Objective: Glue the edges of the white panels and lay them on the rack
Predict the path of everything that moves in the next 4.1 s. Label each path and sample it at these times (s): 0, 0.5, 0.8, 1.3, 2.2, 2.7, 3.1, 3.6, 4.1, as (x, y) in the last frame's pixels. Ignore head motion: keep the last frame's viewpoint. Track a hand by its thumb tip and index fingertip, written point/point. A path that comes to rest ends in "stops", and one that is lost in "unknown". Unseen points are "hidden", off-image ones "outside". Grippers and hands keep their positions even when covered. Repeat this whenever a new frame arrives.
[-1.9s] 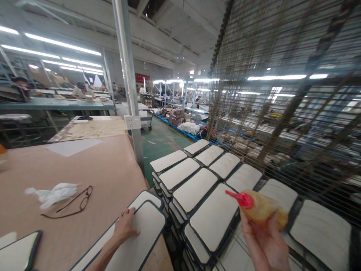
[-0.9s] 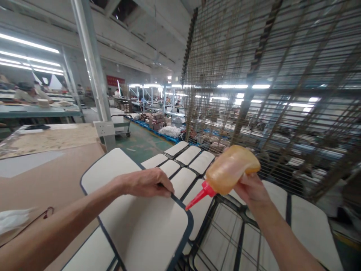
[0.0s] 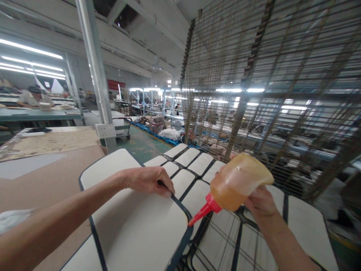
glue bottle with red nozzle: (238, 182) (240, 179) (235, 181) (231, 184) (230, 194) (231, 194) (235, 192) (232, 189) (225, 188)
white panel with dark border: (134, 217) (129, 215) (122, 216) (118, 219) (115, 217) (119, 217) (130, 213) (140, 212) (147, 210)
left hand: (172, 198)/(175, 204) (166, 182)/(161, 190) (163, 180)/(157, 187) (163, 179)/(152, 183) (160, 177)/(149, 182) (155, 174)/(147, 179) (152, 173)/(148, 177) (154, 174)/(149, 178) (155, 172)/(150, 178)
right hand: (248, 188)/(236, 158) (247, 184)/(250, 159) (242, 185)/(245, 165) (238, 187)/(240, 166) (238, 199)/(234, 172) (237, 199)/(240, 174) (239, 199)/(248, 182) (233, 194)/(245, 182) (228, 191)/(238, 179)

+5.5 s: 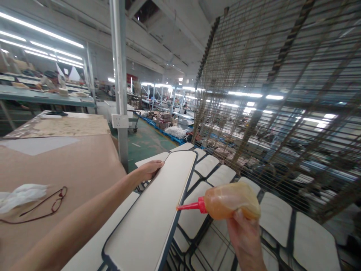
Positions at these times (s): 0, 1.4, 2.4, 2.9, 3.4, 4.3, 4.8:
glue bottle with red nozzle: (229, 202) (228, 212) (230, 214) (234, 206) (213, 209) (190, 212) (236, 221)
white panel with dark border: hidden (158, 194) hidden hidden (184, 181) (167, 187) (154, 192)
right hand: (236, 205)/(238, 193) (235, 218)/(238, 194) (230, 221)/(241, 210) (246, 209)/(236, 202) (224, 210)/(215, 203) (204, 211)/(196, 203) (250, 224)/(239, 215)

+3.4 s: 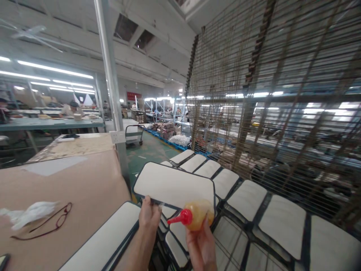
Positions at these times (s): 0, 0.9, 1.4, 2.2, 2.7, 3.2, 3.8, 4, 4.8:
glue bottle with red nozzle: (196, 215) (170, 218) (216, 225) (238, 194) (236, 201) (232, 206) (231, 210) (231, 212) (221, 206)
white panel with dark border: (175, 188) (154, 195) (141, 200) (131, 213) (133, 209) (132, 207) (130, 206) (130, 207) (137, 211)
left hand: (153, 194)/(157, 188) (156, 171)/(154, 172) (152, 178)/(153, 177) (147, 186)/(152, 193) (146, 183)/(153, 189) unknown
right hand: (206, 214)/(199, 208) (182, 216)/(177, 209) (227, 227)/(220, 219) (243, 198)/(249, 185) (241, 207)/(246, 188) (236, 213)/(242, 187) (234, 216)/(245, 195) (233, 217)/(250, 199) (221, 210)/(234, 201)

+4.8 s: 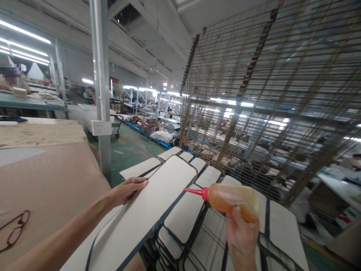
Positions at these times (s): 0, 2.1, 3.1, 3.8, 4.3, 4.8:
glue bottle with red nozzle: (232, 199) (210, 211) (207, 185) (194, 218) (240, 207) (256, 218)
white panel with dark border: (144, 211) hidden (149, 203) (154, 209) (186, 221) (197, 227)
right hand: (234, 203)/(242, 195) (215, 216)/(220, 203) (210, 188)/(218, 180) (197, 226)/(208, 208) (243, 213)/(250, 202) (263, 226)/(267, 211)

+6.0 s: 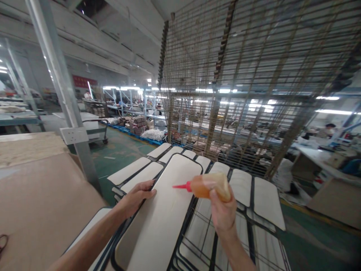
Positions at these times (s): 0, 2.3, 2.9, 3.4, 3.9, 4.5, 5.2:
glue bottle with red nozzle: (209, 186) hidden (288, 226) (251, 214) (205, 198) (180, 191) (194, 174)
white panel with dark border: (161, 212) (201, 229) (201, 227) (199, 233) stops
white panel with dark border: (90, 228) (90, 228) (90, 228) (90, 228) (90, 228) outside (78, 235)
left hand: (160, 193)/(166, 185) (188, 246)/(182, 249) (187, 247)/(185, 247) (188, 249)/(181, 243) unknown

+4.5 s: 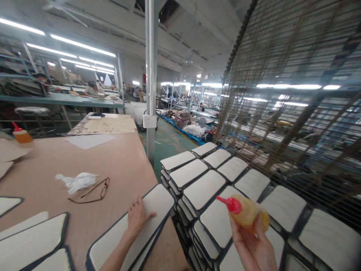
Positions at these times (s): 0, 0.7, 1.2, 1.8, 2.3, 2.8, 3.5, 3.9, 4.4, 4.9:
glue bottle with red nozzle: (247, 212) (306, 211) outside outside outside outside outside outside outside outside
white panel with dark border: (131, 230) (179, 226) (223, 269) outside (203, 268) (194, 264) (186, 264) (184, 257) (186, 252) (184, 244)
left hand: (152, 210)/(141, 198) (196, 195)/(190, 199) (230, 217)/(229, 223) (232, 218)/(223, 220) (219, 205)/(205, 209) (213, 202)/(198, 202) (208, 201)/(193, 202) (207, 201)/(193, 202) (206, 201)/(194, 201) (201, 195)/(192, 197)
right hand: (256, 214)/(243, 205) (329, 218)/(317, 202) outside outside outside outside outside outside outside outside

